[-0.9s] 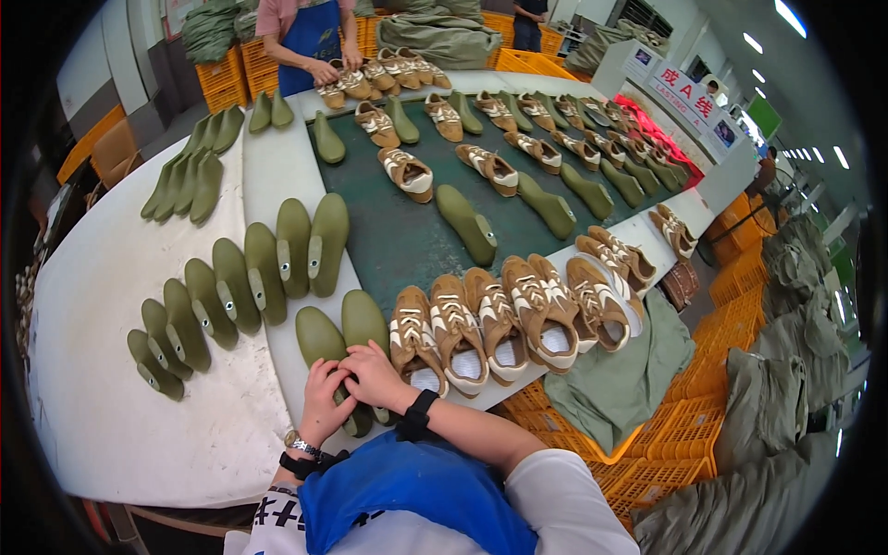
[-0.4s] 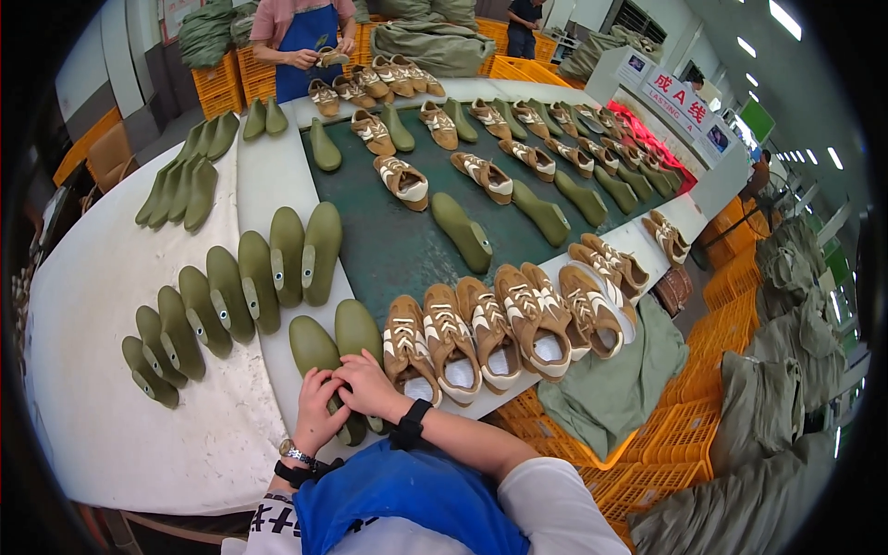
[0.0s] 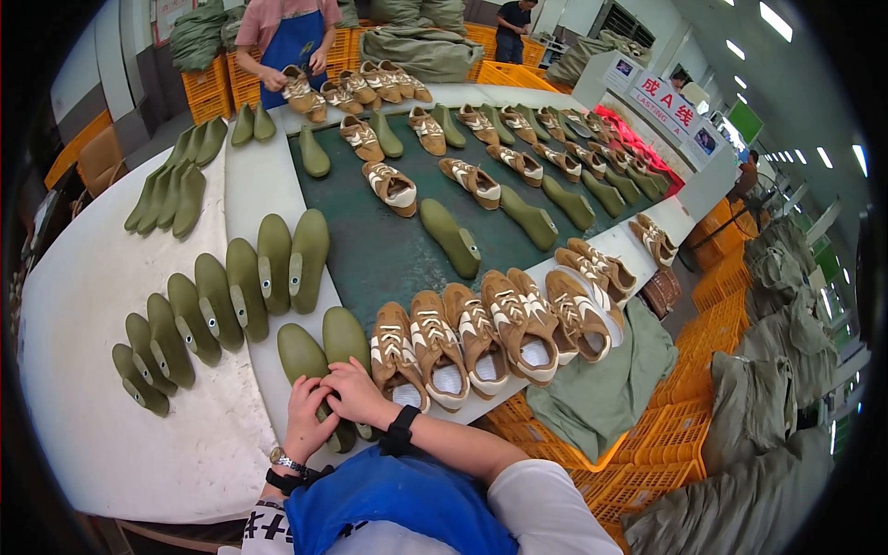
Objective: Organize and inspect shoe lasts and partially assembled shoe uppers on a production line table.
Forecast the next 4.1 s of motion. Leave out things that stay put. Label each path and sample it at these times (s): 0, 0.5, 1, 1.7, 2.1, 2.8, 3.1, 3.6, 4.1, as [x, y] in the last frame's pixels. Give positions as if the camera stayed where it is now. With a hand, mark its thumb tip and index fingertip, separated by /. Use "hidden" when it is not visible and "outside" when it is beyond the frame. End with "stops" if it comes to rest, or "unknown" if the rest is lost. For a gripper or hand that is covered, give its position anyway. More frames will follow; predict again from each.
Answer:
left hand: [336, 414]/[329, 389] [336, 413]/[330, 389] [338, 412]/[331, 387] [230, 455]/[208, 449] [240, 449]/[219, 452] stops
right hand: [331, 395]/[325, 386] [332, 396]/[325, 385] [333, 395]/[327, 384] [342, 391]/[338, 385] stops

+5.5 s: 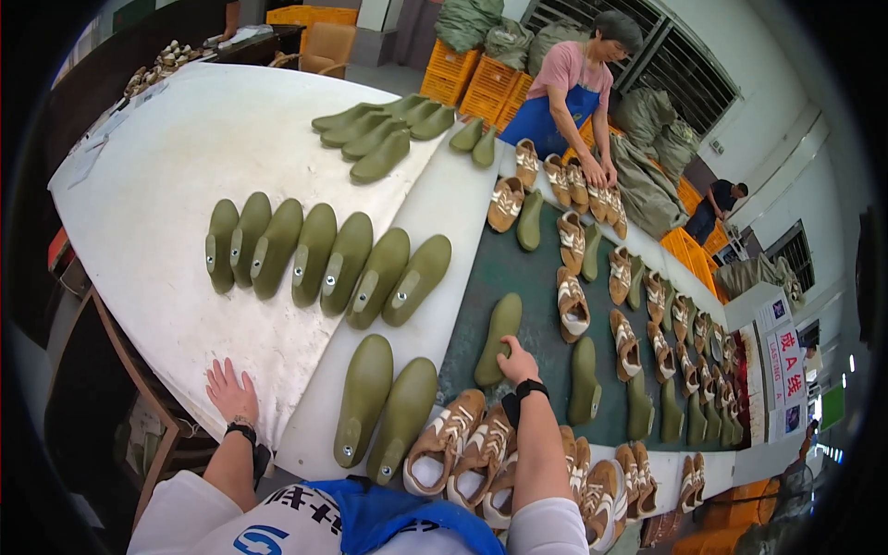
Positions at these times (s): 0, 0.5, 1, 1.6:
green plastic shoe last: [498, 337] [514, 351] [513, 361] [513, 361]
brown sneaker upper with white stripes: [481, 452] [481, 452] [485, 452] [516, 294]
right hand: [498, 357]/[503, 341] [513, 385]/[519, 367] [448, 505]/[455, 493] [513, 320]/[516, 307]

